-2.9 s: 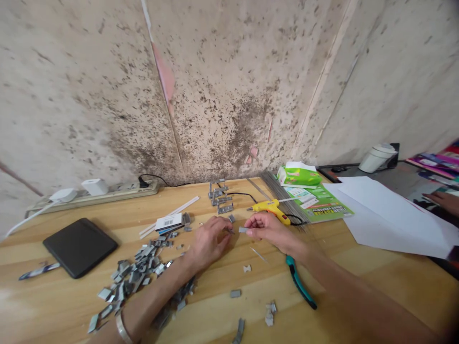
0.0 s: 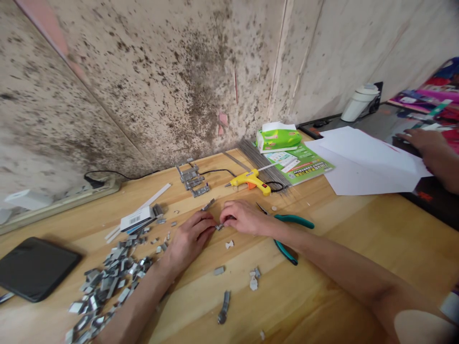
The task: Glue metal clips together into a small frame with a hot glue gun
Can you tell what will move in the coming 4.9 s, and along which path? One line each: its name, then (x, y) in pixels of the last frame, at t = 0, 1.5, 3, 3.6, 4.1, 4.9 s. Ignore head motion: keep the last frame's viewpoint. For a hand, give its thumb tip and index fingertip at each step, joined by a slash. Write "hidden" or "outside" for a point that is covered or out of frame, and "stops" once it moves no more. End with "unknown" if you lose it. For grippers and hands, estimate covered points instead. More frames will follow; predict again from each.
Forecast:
right hand: (226, 222)/(222, 225) (226, 222)/(222, 226) (224, 225)/(220, 227) (224, 227)/(220, 226) (223, 226)/(221, 228) (245, 227)/(234, 221)

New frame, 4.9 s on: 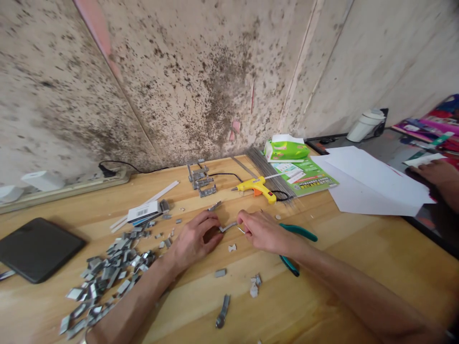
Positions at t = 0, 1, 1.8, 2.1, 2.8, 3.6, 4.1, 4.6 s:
L-shaped metal clip frame: (214, 209) (213, 209) (213, 210) (214, 210) (213, 209) (215, 219) stops
left hand: (219, 233)/(222, 228) (215, 235)/(222, 227) (216, 234)/(222, 227) (216, 233)/(223, 227) (215, 234)/(223, 228) (211, 229)/(219, 223) (202, 222)/(206, 207) (202, 225)/(209, 208)
right hand: (248, 231)/(239, 224) (236, 222)/(231, 226) (237, 222)/(229, 227) (237, 221)/(226, 222) (237, 222)/(223, 219) (236, 224)/(227, 223) (238, 224)/(229, 224) (233, 228)/(229, 225)

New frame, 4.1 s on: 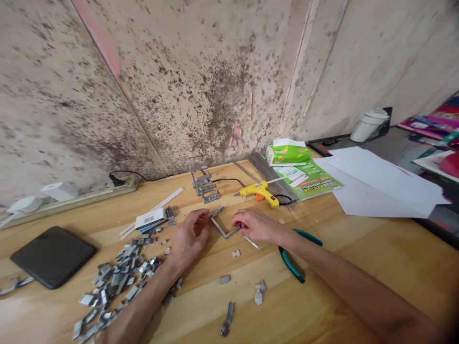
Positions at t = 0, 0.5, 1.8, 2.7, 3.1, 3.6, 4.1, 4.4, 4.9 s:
right hand: (241, 230)/(233, 229) (237, 233)/(232, 231) (234, 235)/(230, 235) (234, 235)/(229, 233) (233, 235)/(229, 233) (235, 235)/(230, 234) (233, 235)/(231, 235) (234, 235)/(231, 235) (237, 234)/(230, 227)

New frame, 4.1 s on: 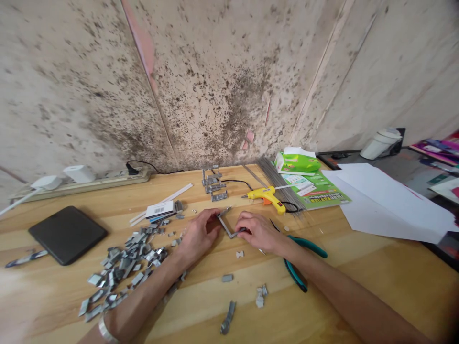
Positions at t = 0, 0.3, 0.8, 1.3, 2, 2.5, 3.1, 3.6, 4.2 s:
left hand: (218, 225)/(222, 213) (217, 226)/(222, 213) (211, 228)/(221, 212) (228, 227)/(232, 230) (232, 240)/(237, 236) (209, 222)/(214, 226) (222, 261)/(226, 266) (215, 256)/(219, 265) (210, 246)/(216, 243)
right hand: (238, 235)/(236, 234) (239, 235)/(236, 235) (243, 234)/(236, 227) (242, 223)/(243, 233) (240, 245)/(226, 240) (259, 226)/(251, 224) (256, 228)/(252, 230) (248, 230)/(251, 242) (234, 279)/(230, 282)

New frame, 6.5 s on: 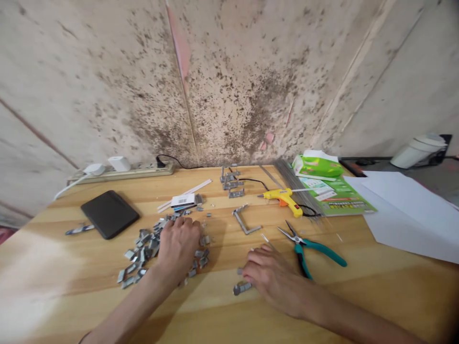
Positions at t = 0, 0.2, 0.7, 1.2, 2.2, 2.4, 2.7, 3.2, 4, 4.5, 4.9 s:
small silver metal clip: hidden hidden hidden (262, 240) (271, 225) (266, 227) (264, 226) stops
left hand: (189, 232)/(196, 237) (195, 226)/(193, 232) (250, 245)/(247, 244) (261, 243)/(263, 244) (261, 264)/(262, 270) (261, 261)/(264, 266) stops
right hand: (247, 277)/(249, 286) (255, 262)/(257, 270) (278, 252)/(272, 251) (268, 238)/(257, 234) (271, 228)/(269, 222) (269, 229)/(266, 227) (270, 226)/(264, 227) (266, 225)/(262, 229) (267, 226)/(261, 224) stops

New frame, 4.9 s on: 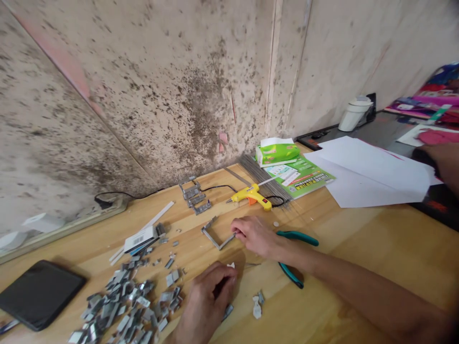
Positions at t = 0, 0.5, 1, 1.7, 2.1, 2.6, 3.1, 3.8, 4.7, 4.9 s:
small silver metal clip: (235, 235) (235, 235) (235, 236) (235, 235) (235, 235) (235, 233) (222, 265) (244, 290) (245, 288) (250, 298)
left hand: (235, 278)/(240, 281) (233, 278)/(241, 282) (234, 280)/(241, 282) (235, 279)/(241, 281) (235, 277)/(241, 280) (230, 274)/(235, 272) (225, 274)/(226, 264) (241, 295)/(248, 284) (242, 294)/(244, 286) (245, 303)/(251, 294)
right hand: (238, 234)/(233, 235) (241, 234)/(234, 236) (240, 235)/(234, 237) (239, 235)/(234, 236) (240, 234)/(233, 236) (239, 233)/(234, 232) (225, 273)/(225, 253) (241, 218)/(242, 228) (254, 198)/(250, 199) (252, 200)/(249, 198)

